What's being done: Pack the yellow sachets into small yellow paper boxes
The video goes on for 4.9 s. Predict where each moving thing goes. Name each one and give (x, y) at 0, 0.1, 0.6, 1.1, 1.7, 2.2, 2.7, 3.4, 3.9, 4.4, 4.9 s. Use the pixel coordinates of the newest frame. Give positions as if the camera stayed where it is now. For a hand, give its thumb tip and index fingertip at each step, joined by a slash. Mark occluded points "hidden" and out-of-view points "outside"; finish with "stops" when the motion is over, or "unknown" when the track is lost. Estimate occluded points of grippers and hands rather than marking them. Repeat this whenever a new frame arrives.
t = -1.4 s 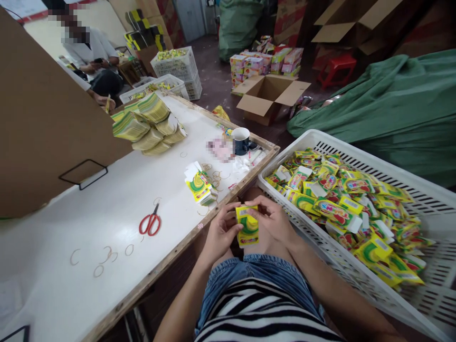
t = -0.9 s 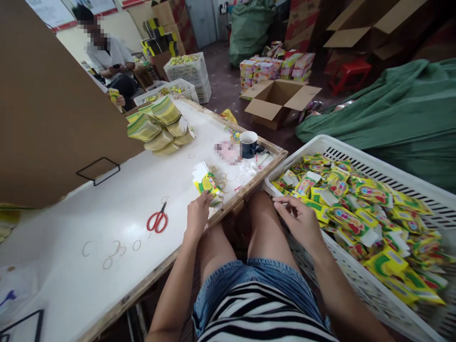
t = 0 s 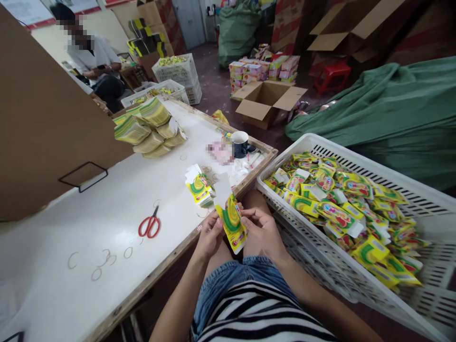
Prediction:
small yellow paper box: (232, 221) (233, 219) (233, 216) (240, 229) (236, 223) (237, 222) (315, 181) hidden hidden hidden hidden
small yellow paper box: (198, 186) (198, 186) (198, 186) (198, 186) (198, 186) (198, 186) (198, 186) (200, 178) (200, 183) (218, 199) (222, 218)
left hand: (224, 220)/(235, 212) (227, 219)/(235, 211) (232, 219)/(217, 198) (237, 232)/(228, 205) (235, 225)/(231, 205) (236, 222)/(230, 204) (223, 199)/(212, 182) (203, 195)/(199, 188) (205, 203)/(208, 194) (213, 217)/(210, 203) (217, 215)/(224, 212)
right hand: (240, 218)/(239, 215) (240, 219)/(238, 215) (239, 216)/(241, 203) (241, 212)/(239, 211) (238, 216)/(235, 204) (238, 215)/(234, 203) (298, 184)/(293, 180) (278, 192)/(276, 187) (208, 193)/(207, 187) (225, 199)/(227, 194) (227, 217)/(229, 213)

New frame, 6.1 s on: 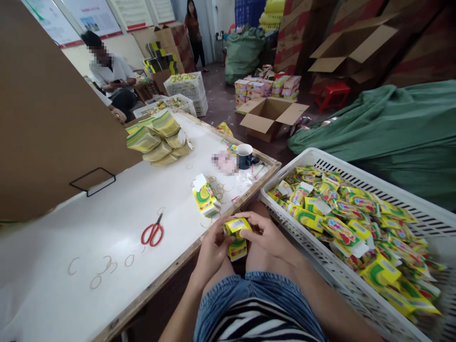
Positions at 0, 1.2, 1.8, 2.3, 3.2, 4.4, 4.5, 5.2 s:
small yellow paper box: (203, 194) (203, 194) (203, 194) (205, 193) (235, 221) (242, 245) (242, 242) (241, 237)
left hand: (236, 239)/(232, 220) (239, 238)/(233, 216) (243, 237)/(238, 219) (215, 209)/(210, 197) (222, 222)/(226, 210) (239, 244)/(234, 227) (239, 242)/(233, 220) (239, 237)/(237, 217)
right hand: (242, 229)/(236, 218) (239, 228)/(235, 215) (242, 225)/(237, 219) (312, 200)/(309, 196) (247, 222)/(247, 218) (245, 225)/(243, 231) (246, 223)/(243, 227) (244, 228)/(241, 216)

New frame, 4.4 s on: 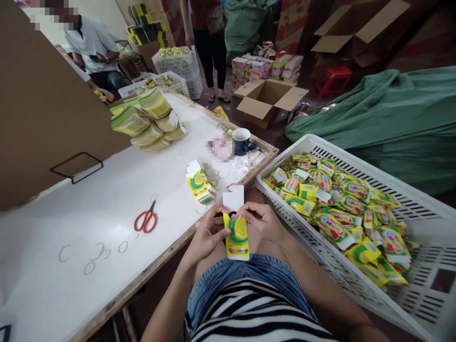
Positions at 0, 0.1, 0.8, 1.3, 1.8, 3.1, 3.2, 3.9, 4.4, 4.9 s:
small yellow paper box: (196, 181) (196, 181) (196, 181) (196, 181) (197, 182) (213, 205) (216, 211) (225, 210) (234, 232) (236, 223)
left hand: (233, 230)/(228, 213) (233, 229)/(227, 207) (233, 223)/(231, 204) (237, 223)/(231, 205) (203, 194)/(201, 184) (205, 204)/(212, 192) (210, 208)/(222, 197) (225, 213)/(208, 193) (232, 232)/(227, 213) (232, 225)/(230, 204)
right hand: (240, 212)/(237, 218) (240, 210)/(237, 214) (238, 215)/(235, 203) (238, 209)/(235, 205) (270, 196)/(268, 193) (228, 206)/(228, 203) (229, 212)/(229, 207) (233, 214)/(235, 211) (240, 214)/(237, 212) (247, 210)/(238, 205)

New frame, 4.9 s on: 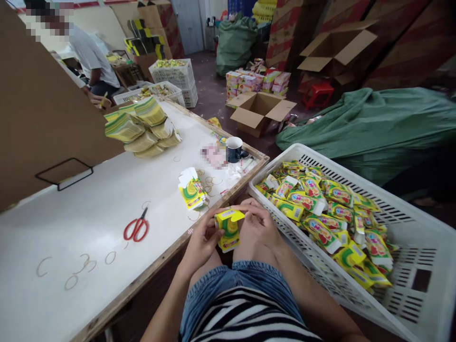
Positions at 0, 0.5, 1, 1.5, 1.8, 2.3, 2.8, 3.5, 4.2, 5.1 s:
small yellow paper box: (229, 229) (229, 226) (229, 227) (229, 226) (230, 231) (239, 231) hidden hidden hidden hidden
small yellow paper box: (190, 189) (190, 189) (190, 189) (190, 189) (190, 189) (190, 189) (189, 188) (226, 202) (219, 225) (226, 231)
left hand: (225, 231)/(223, 211) (225, 227)/(224, 207) (226, 226)/(224, 206) (227, 225)/(224, 206) (228, 228)/(226, 208) (237, 229)/(235, 209) (197, 208)/(197, 200) (222, 238)/(225, 226) (212, 224)/(223, 213) (223, 234)/(217, 210)
right hand: (240, 216)/(231, 211) (231, 220)/(229, 206) (231, 219)/(229, 206) (230, 220)/(228, 206) (234, 215)/(230, 207) (240, 212)/(236, 210) (282, 198)/(279, 194) (231, 209)/(226, 207) (226, 221)/(224, 217) (232, 222)/(228, 207)

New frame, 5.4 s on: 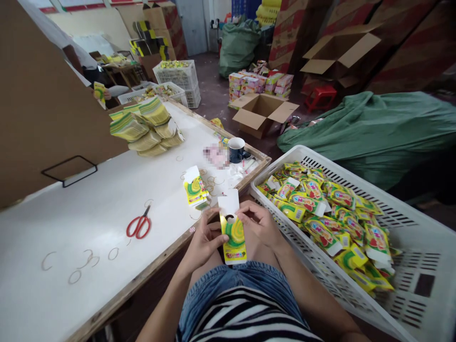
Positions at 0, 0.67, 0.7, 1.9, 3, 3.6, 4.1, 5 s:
small yellow paper box: (233, 235) (232, 228) (232, 228) (257, 209) (303, 193) stops
small yellow paper box: (193, 185) (193, 185) (193, 185) (193, 185) (228, 209) (228, 223) (229, 216) (230, 225)
left hand: (230, 238)/(222, 212) (230, 230)/(228, 208) (230, 230)/(228, 208) (226, 214)/(223, 198) (221, 225)/(223, 221) (225, 223)/(233, 217) (227, 220)/(218, 202) (229, 228)/(225, 207)
right hand: (238, 215)/(236, 217) (236, 219)/(230, 210) (236, 219)/(230, 210) (264, 200)/(261, 196) (227, 209)/(231, 193) (234, 214)/(239, 199) (235, 212)/(238, 199) (237, 213)/(230, 206)

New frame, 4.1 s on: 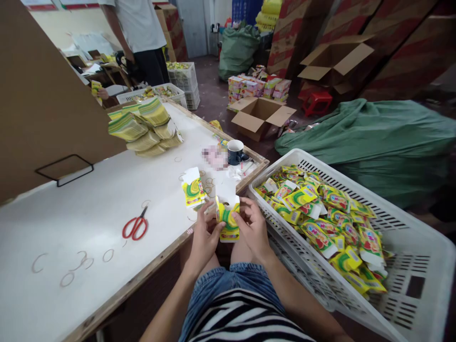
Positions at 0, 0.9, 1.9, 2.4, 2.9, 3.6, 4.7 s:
small yellow paper box: (228, 218) (228, 227) (236, 222) (265, 207) (296, 191) stops
small yellow paper box: (193, 189) (193, 189) (193, 189) (192, 186) (225, 214) (222, 219) (223, 230)
left hand: (226, 222)/(217, 204) (227, 230)/(224, 209) (228, 222)/(223, 204) (189, 201)/(183, 195) (218, 229)/(222, 224) (221, 223)/(219, 213) (223, 232)/(220, 215)
right hand: (234, 214)/(237, 201) (236, 215)/(229, 208) (245, 209)/(244, 205) (261, 202)/(261, 198) (223, 215)/(228, 199) (227, 218)/(227, 219) (228, 224)/(225, 212)

